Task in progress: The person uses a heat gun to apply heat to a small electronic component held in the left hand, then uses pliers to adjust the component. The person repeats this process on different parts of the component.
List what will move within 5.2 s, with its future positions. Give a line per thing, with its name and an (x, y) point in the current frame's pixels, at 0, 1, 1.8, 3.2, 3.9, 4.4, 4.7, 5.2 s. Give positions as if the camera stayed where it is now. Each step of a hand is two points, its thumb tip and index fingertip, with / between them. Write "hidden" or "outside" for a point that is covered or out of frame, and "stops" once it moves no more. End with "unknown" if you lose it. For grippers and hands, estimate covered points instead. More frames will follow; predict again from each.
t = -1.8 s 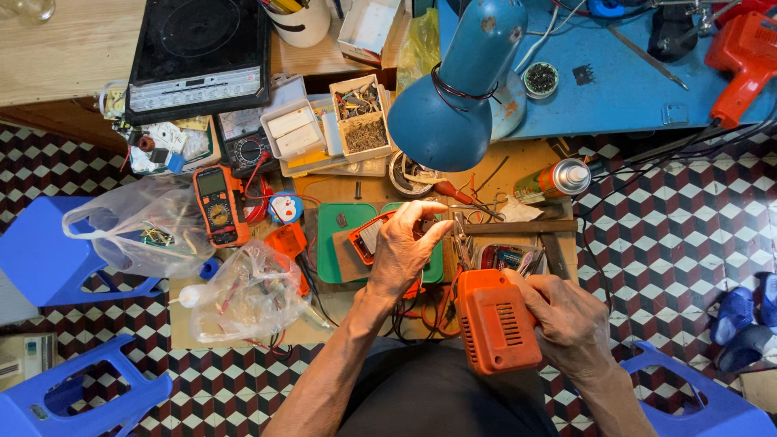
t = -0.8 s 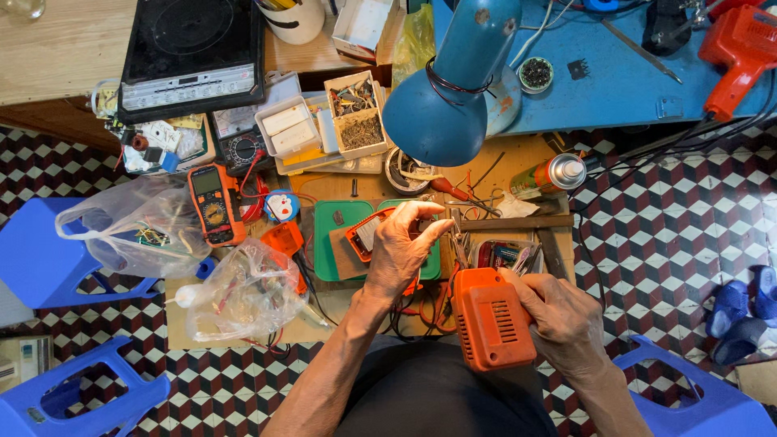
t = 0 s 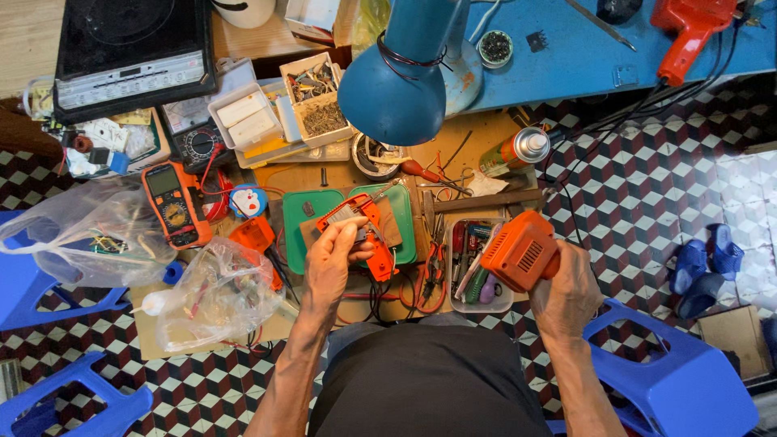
orange soldering gun: (522, 251) (480, 261) (468, 266) stops
small electronic switch component: (362, 231) (370, 257) (344, 272) (354, 204) (354, 193) (361, 198) stops
needle-nose pliers with red and black handles: (433, 254) (433, 254) hidden hidden (458, 241) (401, 248) (371, 253) (393, 257)
left hand: (349, 226)/(364, 221) (367, 267)/(368, 240) (329, 284)/(343, 262) (341, 202)/(350, 194) (340, 191)/(360, 182) (348, 192)/(371, 184) (349, 193)/(368, 185) (344, 192)/(359, 188)
right hand: (532, 259)/(555, 244) (490, 270)/(493, 253) (363, 277)/(360, 266) (428, 274)/(442, 264) (456, 267)/(457, 251) (426, 268)/(403, 251) (396, 274)/(373, 256) (398, 270)/(386, 268)

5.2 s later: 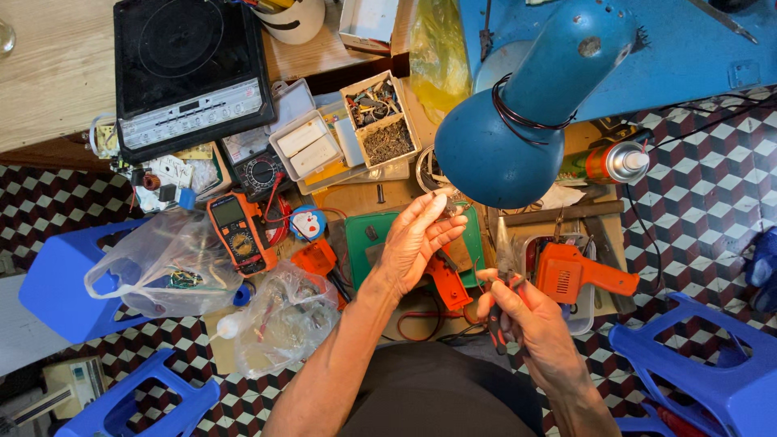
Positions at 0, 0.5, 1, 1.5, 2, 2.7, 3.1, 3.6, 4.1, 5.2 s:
small electronic switch component: (450, 208) (450, 206) (455, 206) (468, 226) (469, 233) (477, 230) (474, 232) (473, 235) (471, 237) (442, 213)
needle-nose pliers with red and black handles: (505, 282) (503, 272) (506, 268) (523, 229) (511, 231) (517, 227) (515, 227) (512, 227) (513, 228) (488, 270)
left hand: (436, 202)/(448, 192) (438, 202)/(444, 202) (441, 204)/(452, 195) (451, 220)/(455, 215) (455, 231)/(462, 213) (471, 245)/(463, 227) (468, 246)/(461, 233) (465, 249)/(459, 232) (463, 251)/(459, 233) (430, 215)/(439, 201)
right hand: (501, 287)/(481, 281) (501, 280)/(483, 276) (500, 275)/(482, 271) (492, 249)/(501, 225) (478, 242)/(490, 219) (496, 233)/(495, 216) (496, 236)/(491, 219) (494, 239)/(490, 220) (486, 244)/(488, 221) (486, 284)/(468, 281)

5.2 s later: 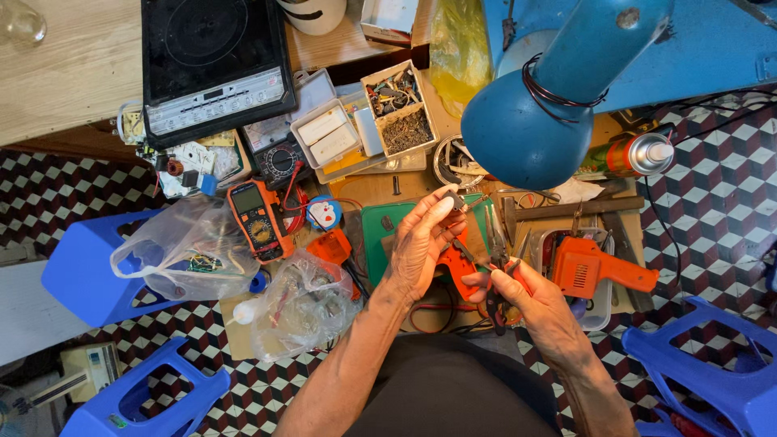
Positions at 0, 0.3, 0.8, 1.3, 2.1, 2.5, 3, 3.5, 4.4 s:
small electronic switch component: (456, 203) (455, 205) (455, 209) (456, 210) (467, 216) (469, 217) (468, 218) (457, 211) (458, 217)
needle-nose pliers with red and black handles: (501, 260) (486, 265) (481, 268) (481, 269) (487, 271) (487, 271) (486, 271) (496, 279) (493, 266)
left hand: (444, 204)/(453, 190) (442, 205)/(453, 189) (443, 210)/(456, 196) (446, 210)/(459, 198) (459, 215)/(471, 203) (460, 218)/(472, 205) (460, 217)/(472, 204) (448, 213)/(457, 197) (446, 216)/(467, 206)
right hand: (500, 273)/(481, 271) (493, 279)/(473, 292) (488, 281)/(474, 298) (490, 280)/(475, 294) (490, 282)/(483, 301) (491, 283)/(477, 295) (492, 283)/(476, 296) (501, 288)/(484, 297) (496, 275)/(479, 290)

